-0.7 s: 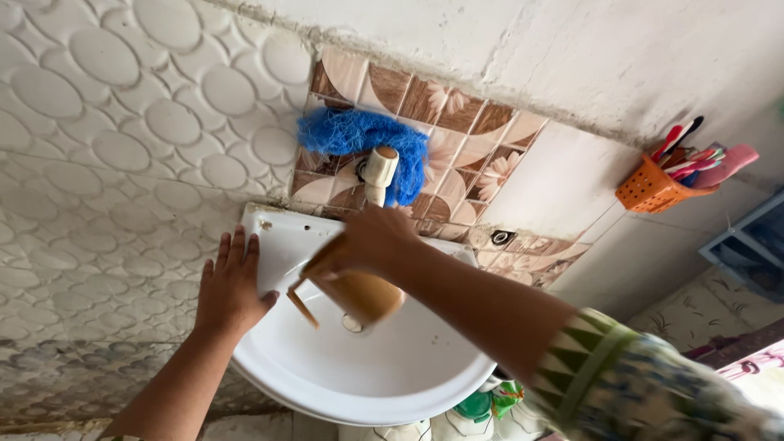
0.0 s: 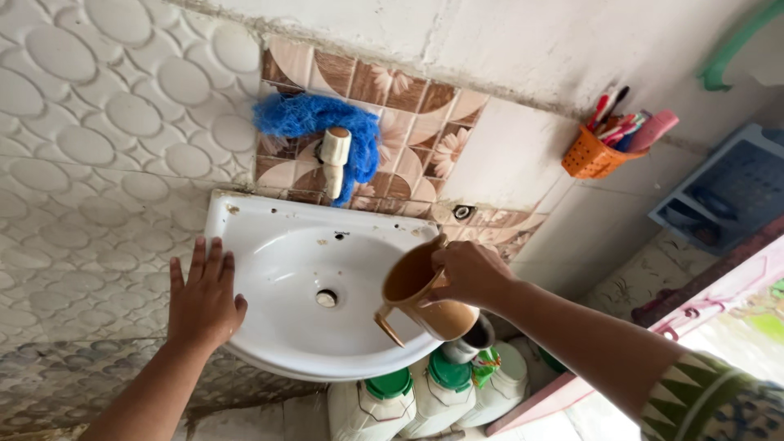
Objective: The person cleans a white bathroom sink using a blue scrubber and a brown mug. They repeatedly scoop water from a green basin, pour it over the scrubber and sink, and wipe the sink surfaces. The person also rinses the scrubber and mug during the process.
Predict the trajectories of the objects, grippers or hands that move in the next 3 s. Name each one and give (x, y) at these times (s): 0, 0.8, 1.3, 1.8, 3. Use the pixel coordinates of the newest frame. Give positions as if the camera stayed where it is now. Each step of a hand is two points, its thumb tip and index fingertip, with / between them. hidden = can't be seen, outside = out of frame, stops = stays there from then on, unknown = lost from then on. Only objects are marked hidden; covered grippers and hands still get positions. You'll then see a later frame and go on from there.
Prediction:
brown plastic mug: (426, 294) (448, 271) (448, 260) (439, 273) (691, 380)
left hand: (237, 298)/(224, 254) (233, 297)/(230, 254) (233, 300)/(229, 256) (257, 313)/(255, 275) (491, 319)/(502, 288)
right hand: (428, 311)/(439, 275) (424, 290)/(433, 250) (414, 275)/(435, 236) (442, 308)/(456, 269) (692, 413)/(719, 391)

